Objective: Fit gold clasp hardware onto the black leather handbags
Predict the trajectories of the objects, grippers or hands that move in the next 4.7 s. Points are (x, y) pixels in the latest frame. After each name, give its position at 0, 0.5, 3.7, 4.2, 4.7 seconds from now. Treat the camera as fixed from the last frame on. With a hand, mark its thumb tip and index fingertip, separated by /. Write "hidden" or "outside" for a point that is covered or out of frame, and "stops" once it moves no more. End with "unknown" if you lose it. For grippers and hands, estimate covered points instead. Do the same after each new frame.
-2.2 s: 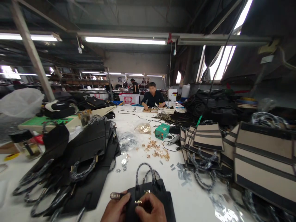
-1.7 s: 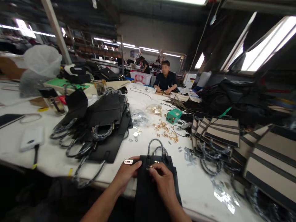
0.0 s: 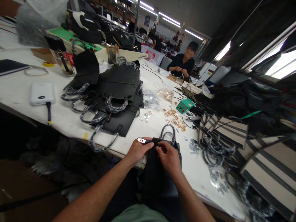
black leather handbag: (162, 168) (161, 168) hidden (166, 148) (164, 152)
right hand: (158, 148)/(157, 146) (158, 146)/(158, 144) (189, 129)/(186, 130) (180, 144)/(179, 145) (176, 147)/(173, 145)

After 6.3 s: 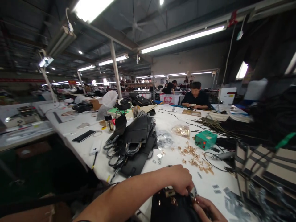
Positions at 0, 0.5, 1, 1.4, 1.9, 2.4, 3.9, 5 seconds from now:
black leather handbag: (171, 208) (171, 204) (173, 201) (173, 198) (176, 204) outside outside outside
gold clasp fitting: (160, 202) (161, 200) (164, 196) (163, 196) (163, 195) (165, 195) (164, 200) hidden
gold clasp fitting: hidden hidden (185, 199) (182, 199) (190, 197) (199, 196) (199, 203) (199, 207)
left hand: (187, 196)/(188, 194) (187, 196)/(188, 194) (190, 192)/(192, 191) (200, 201)/(201, 195) (188, 188)/(187, 186) unknown

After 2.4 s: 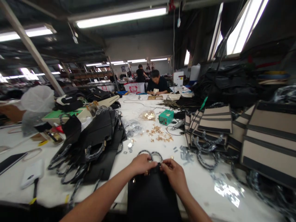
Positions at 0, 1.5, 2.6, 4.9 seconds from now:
black leather handbag: (150, 194) (150, 201) (150, 198) (150, 175)
gold clasp fitting: (161, 165) (161, 169) (161, 173) hidden
right hand: (162, 163)/(162, 164) (164, 174)/(161, 170) (165, 177)/(160, 175) unknown

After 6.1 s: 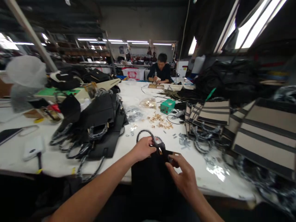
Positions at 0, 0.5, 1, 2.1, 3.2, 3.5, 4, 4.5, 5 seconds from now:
black leather handbag: (153, 182) (158, 189) (171, 184) (157, 165) (159, 161) (159, 158) (153, 156) (152, 152) (152, 152)
gold clasp fitting: hidden hidden hidden hidden (171, 125) (171, 123) (160, 130) (145, 144) hidden
left hand: (157, 150)/(162, 142) (164, 150)/(168, 138) (182, 130)/(184, 121) (142, 158)/(139, 151) (151, 156)/(151, 153) (151, 150)/(152, 147) (146, 141)/(145, 140) (145, 145)/(144, 141) (145, 143)/(146, 143)
right hand: (169, 163)/(170, 156) (183, 180)/(165, 173) (169, 165)/(154, 156) (223, 109)/(230, 107) (172, 126)/(173, 125) (172, 124)/(172, 124) (162, 129)/(161, 131) (147, 142)/(148, 145) (146, 144)/(145, 146)

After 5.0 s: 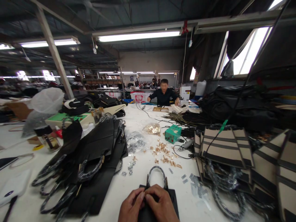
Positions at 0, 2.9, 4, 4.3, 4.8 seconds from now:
black leather handbag: (155, 208) (155, 208) (155, 208) (155, 208) outside
gold clasp fitting: hidden hidden (149, 196) (148, 192) (156, 185)
left hand: (144, 193)/(147, 191) (148, 203)/(150, 201) (149, 199)/(151, 194) (146, 197)/(148, 188) (146, 207)/(141, 188)
right hand: (146, 195)/(145, 199) (149, 204)/(151, 212) (152, 191)/(150, 201) (151, 194)/(148, 189) (159, 184)/(157, 181)

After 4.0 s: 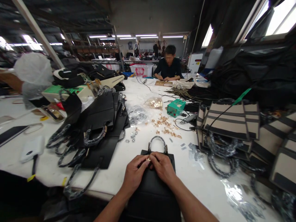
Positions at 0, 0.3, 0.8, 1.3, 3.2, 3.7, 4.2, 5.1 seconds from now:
black leather handbag: (155, 188) (155, 188) (159, 190) (155, 205) (135, 199) (137, 200) (139, 197) (153, 180)
gold clasp fitting: (148, 159) (148, 156) (155, 152) (162, 151) (158, 163) (159, 166) (160, 164) (162, 162)
left hand: (149, 161)/(151, 157) (146, 160)/(148, 153) (146, 166)/(141, 153) (152, 169)/(155, 163) (147, 169)/(150, 169) stops
right hand: (151, 156)/(149, 163) (150, 158)/(148, 154) (159, 151)/(156, 148) (165, 153)/(163, 148) (161, 167)/(156, 163) (161, 169)/(156, 165) (163, 167)/(158, 165) (165, 165)/(160, 163)

